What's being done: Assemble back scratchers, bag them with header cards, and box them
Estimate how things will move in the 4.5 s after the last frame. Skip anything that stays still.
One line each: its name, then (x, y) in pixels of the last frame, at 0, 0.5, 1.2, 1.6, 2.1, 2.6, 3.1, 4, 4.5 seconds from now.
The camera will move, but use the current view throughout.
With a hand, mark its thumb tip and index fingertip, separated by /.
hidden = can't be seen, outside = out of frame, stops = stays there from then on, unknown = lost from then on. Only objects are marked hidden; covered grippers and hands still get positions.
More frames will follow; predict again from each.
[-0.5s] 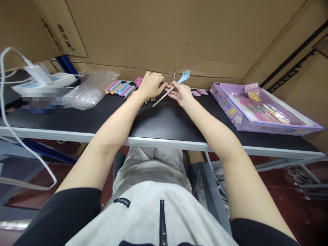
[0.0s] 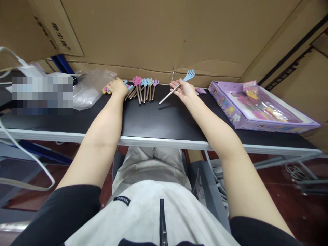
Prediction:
blue claw head on telescopic metal rod: (177, 87) (176, 87) (194, 77) (197, 75) (197, 76) (198, 74) (192, 74) (192, 69) (182, 84)
light blue handle grip: hidden (128, 77) (161, 89) (165, 86) (168, 87) (168, 83) (170, 83) (174, 81) (174, 97)
left hand: (133, 85)/(120, 82) (142, 79)/(132, 77) (160, 94)/(164, 90) (162, 92)/(165, 88) (167, 90)/(167, 90) (169, 85)/(165, 87) (174, 84)/(169, 87) (176, 81)/(173, 85) (172, 103)/(179, 93)
right hand: (180, 73)/(174, 77) (175, 72)/(171, 78) (202, 63)/(193, 67) (206, 68)/(201, 68) (203, 72)/(200, 69) (205, 68)/(202, 68) (196, 66)/(190, 69) (187, 66)/(181, 68) (179, 77)/(178, 84)

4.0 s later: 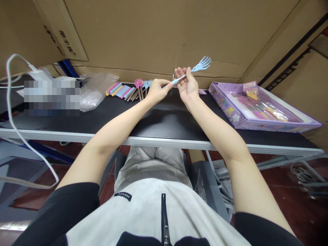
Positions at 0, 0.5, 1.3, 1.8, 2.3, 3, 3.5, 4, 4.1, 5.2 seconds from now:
blue claw head on telescopic metal rod: (192, 71) (182, 86) (173, 92) (173, 93) (173, 92) (173, 92) (173, 91) (175, 88) (183, 85) (174, 81)
light blue handle grip: (174, 83) (174, 99) (173, 103) (173, 103) (172, 102) (172, 102) (171, 98) (168, 95) (171, 93) (155, 85)
left hand: (176, 83)/(173, 87) (173, 104)/(179, 94) (177, 108)/(175, 97) (175, 108)/(175, 98) (173, 110)/(171, 98) (167, 104)/(172, 102) (170, 102)/(168, 102) (165, 100)/(164, 97) (166, 99)/(167, 95) (159, 88)/(156, 90)
right hand: (187, 68)/(180, 71) (180, 79)/(178, 85) (174, 93)/(171, 95) (174, 95)/(171, 97) (176, 98)/(173, 97) (176, 99)/(174, 99) (171, 101)/(171, 100) (173, 89)/(169, 90) (184, 81)/(177, 84) (176, 73)/(175, 81)

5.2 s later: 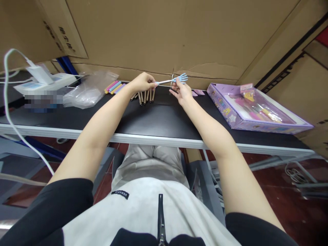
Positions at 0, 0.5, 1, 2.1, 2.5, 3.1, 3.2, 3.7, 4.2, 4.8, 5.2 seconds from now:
blue claw head on telescopic metal rod: (173, 80) (177, 77) (177, 77) (183, 76) (179, 77) (176, 78) (176, 77) (184, 76) (179, 79) (176, 90) (177, 91)
light blue handle grip: (154, 84) (141, 82) (145, 81) (140, 79) (155, 83) (157, 83) (155, 82) (141, 80) (163, 87) (173, 102) (177, 104)
left hand: (158, 87)/(155, 89) (143, 82)/(140, 85) unknown
right hand: (175, 73)/(174, 81) (198, 71)/(196, 75) (187, 72)/(189, 77) (207, 67)/(204, 77) (177, 67)/(183, 79) (173, 68)/(178, 79) (179, 67)/(183, 77) (206, 65)/(204, 76) (177, 70)/(181, 81) (187, 95)/(186, 93) (184, 96)/(184, 95)

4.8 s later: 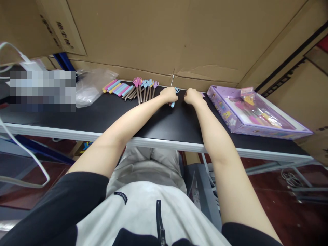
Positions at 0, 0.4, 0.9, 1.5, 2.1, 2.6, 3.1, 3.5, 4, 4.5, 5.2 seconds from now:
long clear plastic bag: hidden hidden hidden hidden hidden hidden (127, 28) (140, 65) (143, 75) (147, 78) (146, 82)
left hand: (173, 99)/(172, 101) (176, 99)/(175, 101) (176, 99)/(175, 102) (136, 69)/(135, 74) (106, 80)/(86, 75) unknown
right hand: (187, 97)/(186, 95) (184, 98)/(184, 96) (184, 98)/(184, 97) (184, 100)/(183, 97) (183, 101)/(183, 98) (184, 95)/(185, 94) (165, 71)/(167, 85) (166, 81)/(168, 83) (167, 89)/(169, 88) (168, 90)/(168, 88) (162, 89)/(164, 90)

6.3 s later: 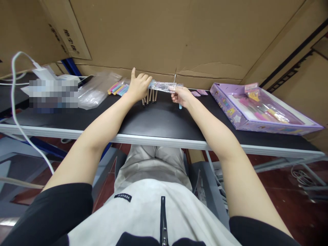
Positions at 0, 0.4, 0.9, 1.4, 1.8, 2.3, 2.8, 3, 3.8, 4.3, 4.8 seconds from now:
blue claw head on telescopic metal rod: (180, 89) (180, 89) (180, 91) (180, 92) (180, 92) (180, 93) (177, 88) (176, 86) (168, 89) (166, 89) (164, 88)
light blue handle grip: (180, 107) (180, 107) (180, 107) (180, 104) (180, 103) (188, 103) (190, 91) (190, 88) (187, 88) (185, 87) (184, 87)
long clear plastic bag: (147, 85) (144, 89) (141, 88) (140, 88) (138, 88) (138, 88) (138, 88) (138, 88) (135, 86) stops
left hand: (150, 90)/(157, 85) (156, 92)/(163, 87) (154, 92)/(159, 90) (155, 92)/(156, 90) (145, 90)/(148, 88) (145, 90)/(147, 88) (145, 91)/(148, 89) (145, 90)/(147, 89) (142, 89)/(144, 87) (146, 90)/(145, 88) (146, 90)/(145, 87)
right hand: (165, 87)/(172, 90) (158, 88)/(167, 92) (163, 93)/(162, 88) (163, 90)/(165, 92) (176, 101)/(181, 97) (186, 103)/(187, 98) (189, 93)/(193, 91) (188, 90)/(192, 90) (180, 90)/(188, 89) (180, 90)/(186, 88) (178, 90)/(185, 88)

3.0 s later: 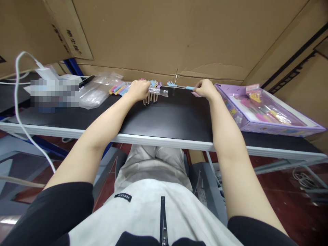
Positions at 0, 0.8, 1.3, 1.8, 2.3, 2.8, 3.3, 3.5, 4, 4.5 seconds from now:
blue claw head on telescopic metal rod: (177, 86) (169, 89) (167, 89) (166, 88) (164, 90) (157, 91) (155, 91) (154, 92) (157, 89) (154, 84)
light blue handle grip: (191, 88) (189, 88) (187, 88) (186, 88) (184, 89) (176, 90) (172, 92) (171, 92) (168, 90) (172, 88)
long clear plastic bag: (139, 88) (136, 86) (137, 86) (137, 86) (136, 86) (138, 88) (138, 88) (138, 88) (144, 87) (148, 84)
left hand: (146, 91)/(148, 89) (143, 89)/(145, 87) (147, 90)/(147, 88) (147, 90)/(146, 88) (146, 90)/(145, 86) (148, 92)/(148, 89) (145, 92)/(147, 90) (147, 93)/(149, 92) (155, 95)/(157, 86) (139, 84)/(145, 79)
right hand: (189, 91)/(193, 90) (182, 91)/(190, 89) (181, 90)/(187, 89) (179, 90)/(186, 88) (181, 93)/(187, 90) (174, 93)/(177, 92) (171, 95)/(174, 93) (169, 96)/(174, 94) (165, 94)/(169, 92) (169, 92)/(175, 90)

